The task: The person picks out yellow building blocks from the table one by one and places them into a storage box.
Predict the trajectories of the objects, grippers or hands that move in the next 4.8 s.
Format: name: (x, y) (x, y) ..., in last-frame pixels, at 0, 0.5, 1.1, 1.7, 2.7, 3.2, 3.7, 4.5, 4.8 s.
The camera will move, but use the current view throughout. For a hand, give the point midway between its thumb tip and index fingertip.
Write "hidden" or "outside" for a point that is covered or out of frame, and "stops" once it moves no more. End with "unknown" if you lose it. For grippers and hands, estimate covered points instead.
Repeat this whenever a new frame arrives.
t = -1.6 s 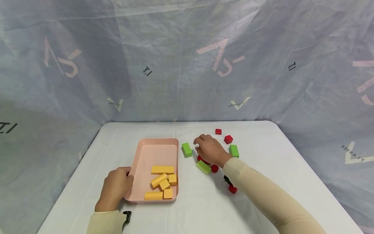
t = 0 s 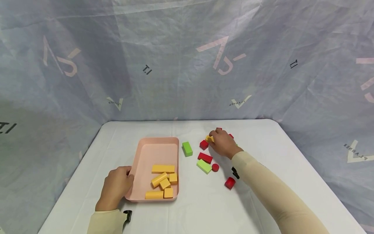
yellow rectangular block: (210, 139) (209, 139) (209, 139) (209, 139) (208, 137) (209, 137) (209, 137) (204, 139) (202, 140)

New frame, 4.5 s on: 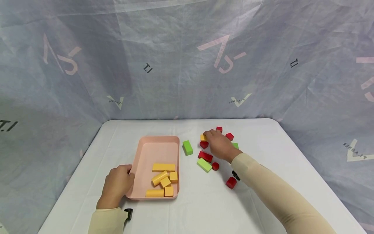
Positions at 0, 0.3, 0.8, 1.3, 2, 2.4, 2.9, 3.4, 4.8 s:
yellow rectangular block: (205, 138) (203, 138) (199, 140) (194, 142) (188, 145) (185, 148) (177, 151) (173, 156) (165, 142)
right hand: (207, 143) (205, 143) (202, 144) (196, 146) (190, 148) (186, 151) (179, 155) (176, 158) (176, 157)

